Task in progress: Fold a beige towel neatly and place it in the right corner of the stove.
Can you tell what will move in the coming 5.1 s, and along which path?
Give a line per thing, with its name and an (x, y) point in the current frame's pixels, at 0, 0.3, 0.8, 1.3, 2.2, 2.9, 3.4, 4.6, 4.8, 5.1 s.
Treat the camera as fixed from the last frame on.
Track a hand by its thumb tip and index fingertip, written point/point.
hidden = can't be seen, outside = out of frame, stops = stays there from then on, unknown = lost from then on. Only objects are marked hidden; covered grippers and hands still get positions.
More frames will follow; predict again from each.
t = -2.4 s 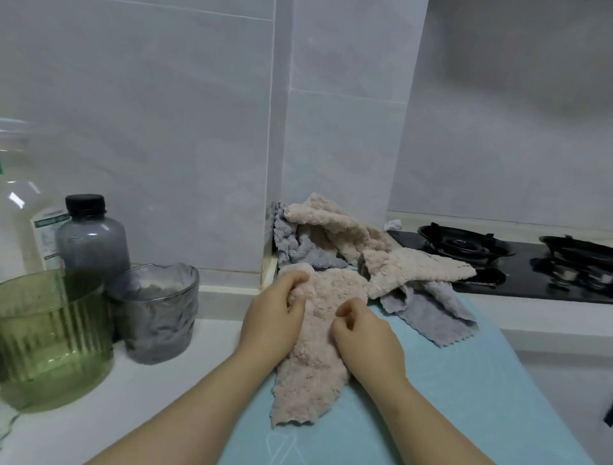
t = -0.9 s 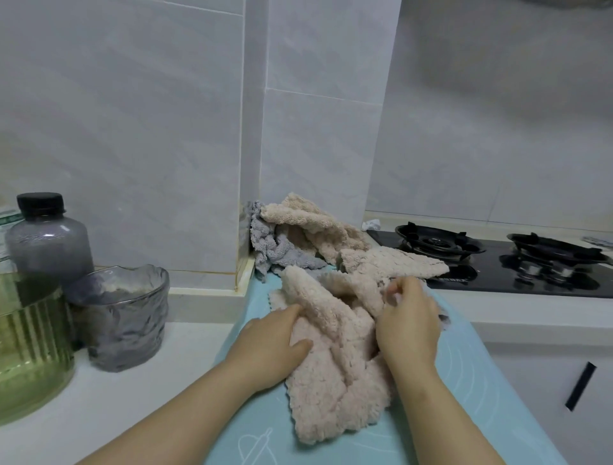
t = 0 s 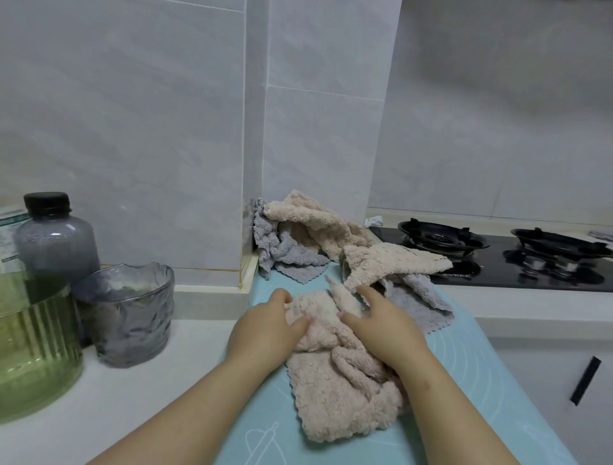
beige textured towel: (340, 369) (337, 367) (335, 355) (350, 355) (357, 344) (378, 367) outside (345, 379) stops
left hand: (308, 311)/(293, 297) (289, 316)/(304, 321) (270, 310)/(276, 294) (322, 358)/(324, 358) (323, 425)/(333, 405) (286, 396)/(296, 397) outside (260, 322)/(272, 311) (263, 326)/(269, 316) (264, 322)/(266, 320)
right hand: (339, 308)/(349, 281) (352, 304)/(332, 290) (389, 288)/(411, 275) (446, 372)/(409, 338) (408, 372)/(410, 363) (480, 404)/(469, 393) outside (439, 336)/(429, 327) (440, 337)/(432, 324) (436, 337)/(438, 341)

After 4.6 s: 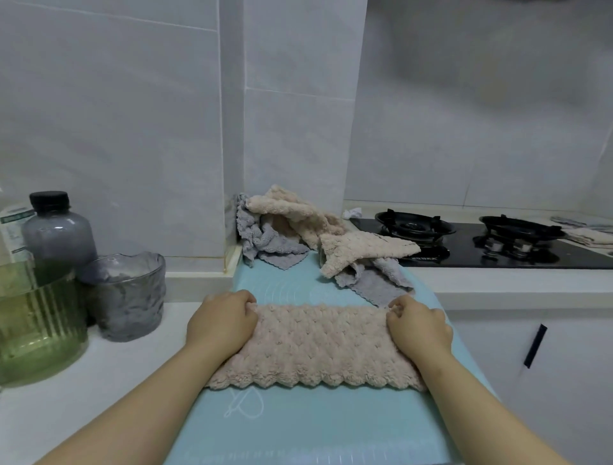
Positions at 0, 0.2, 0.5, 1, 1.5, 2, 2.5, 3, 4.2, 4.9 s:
beige textured towel: (319, 346) (319, 346) (320, 345) (318, 345) (317, 345) (317, 345) (318, 345) (320, 336) (327, 336) (278, 336)
left hand: (244, 301)/(254, 293) (246, 304)/(252, 297) (247, 300)/(249, 300) (261, 293)/(262, 290) (254, 302)/(248, 298) (252, 300)/(250, 292) (245, 292)/(247, 300) (234, 284)/(242, 278) (287, 342)/(288, 315) (260, 297)/(270, 303)
right hand: (398, 306)/(392, 300) (399, 307)/(395, 297) (395, 307)/(398, 311) (385, 306)/(390, 304) (395, 305)/(393, 309) (392, 304)/(390, 309) (396, 306)/(399, 315) (390, 295)/(395, 284) (409, 312)/(410, 313) (294, 288)/(292, 300)

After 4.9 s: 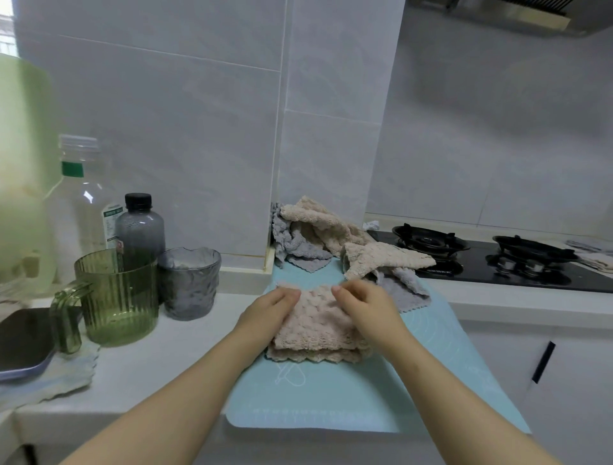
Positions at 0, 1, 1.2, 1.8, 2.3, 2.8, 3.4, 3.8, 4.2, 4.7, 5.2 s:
beige textured towel: (316, 324) (310, 326) (314, 324) (314, 310) (371, 285) (604, 289) outside outside outside (588, 229) (567, 237)
left hand: (302, 290)/(307, 297) (296, 325)/(301, 302) (295, 321)/(297, 300) (294, 324)/(270, 304) (347, 292)/(338, 296) (575, 276)/(572, 259) outside outside outside (568, 232)/(569, 226) (548, 240)/(543, 238)
right hand: (332, 284)/(329, 295) (323, 317)/(324, 306) (341, 315)/(348, 325) (336, 324)/(342, 314) (390, 308)/(384, 308) outside outside outside outside (585, 236)/(579, 237) (565, 243)/(562, 240)

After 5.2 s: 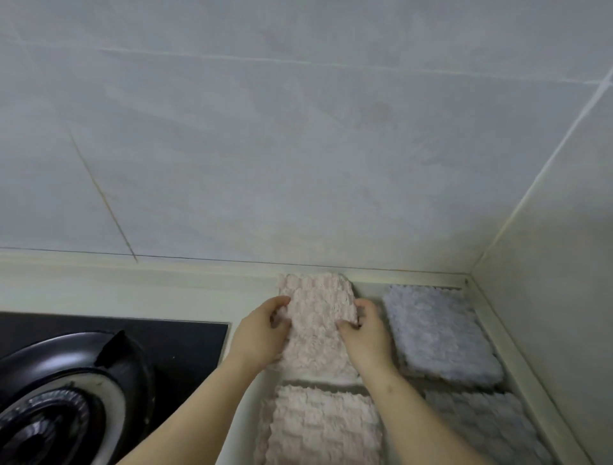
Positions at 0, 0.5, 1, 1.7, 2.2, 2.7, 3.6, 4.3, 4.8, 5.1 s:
beige textured towel: (314, 324) (313, 327) (315, 311) stops
left hand: (285, 313)/(290, 296) (282, 320)/(275, 296) outside unknown
right hand: (341, 319)/(345, 301) (341, 316)/(356, 303) outside unknown

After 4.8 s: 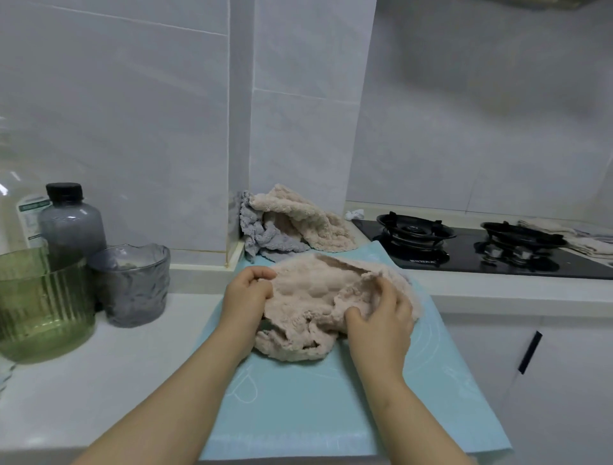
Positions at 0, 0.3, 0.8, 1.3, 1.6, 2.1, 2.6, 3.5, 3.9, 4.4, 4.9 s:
beige textured towel: (326, 304) (331, 310) (329, 307) (309, 338) (302, 393) (306, 385) (305, 369) (316, 344) (312, 344) (318, 337) (323, 327)
gray towel: (352, 289) (352, 289) (352, 289) (352, 289) (352, 289) (352, 289) (319, 242) (304, 253) stops
left hand: (267, 294)/(276, 278) (300, 314)/(300, 271) (287, 305)/(300, 280) (260, 261)/(269, 242) (253, 337)/(260, 312) (250, 290)/(263, 277) (245, 291)/(254, 273) (268, 277)/(276, 247) (276, 325)/(286, 323) (274, 444)/(276, 373) (264, 403)/(265, 368)
right hand: (354, 309)/(375, 274) (357, 307)/(397, 262) (381, 309)/(378, 297) (426, 271)/(412, 300) (378, 354)/(381, 321) (370, 281)/(379, 274) (352, 260)/(369, 236) (404, 288)/(408, 280) (351, 350)/(346, 353) (417, 392)/(410, 388) (433, 369)/(437, 368)

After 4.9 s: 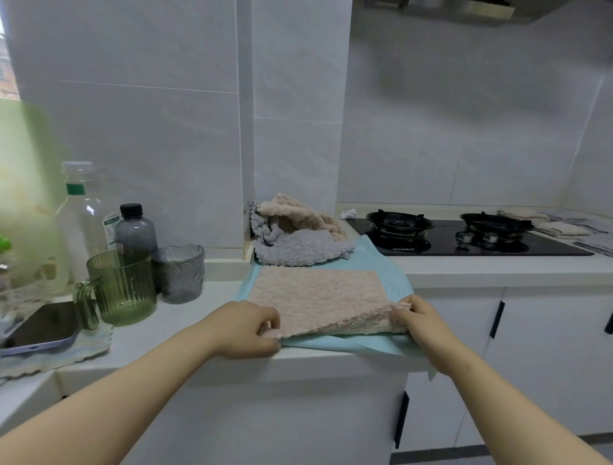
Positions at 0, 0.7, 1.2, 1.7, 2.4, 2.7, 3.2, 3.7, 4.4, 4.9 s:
beige textured towel: (321, 302) (322, 310) (325, 307) (321, 307) (315, 305) (314, 303) (315, 302) (326, 295) (322, 290) (284, 289)
left hand: (279, 339)/(278, 321) (261, 308)/(259, 306) (259, 272)/(265, 274) (260, 272)/(269, 269) (266, 272)/(263, 273) (261, 267)/(260, 269) (262, 266)/(262, 267) (302, 274)/(299, 253) (318, 309)/(329, 294) (270, 245)/(269, 244)
right hand: (393, 316)/(395, 314) (402, 308)/(396, 316) (390, 274)/(394, 290) (379, 279)/(372, 281) (373, 280)/(366, 273) (369, 281)/(365, 276) (372, 277)/(373, 285) (364, 278)/(379, 261) (364, 274)/(372, 273) (286, 235)/(286, 254)

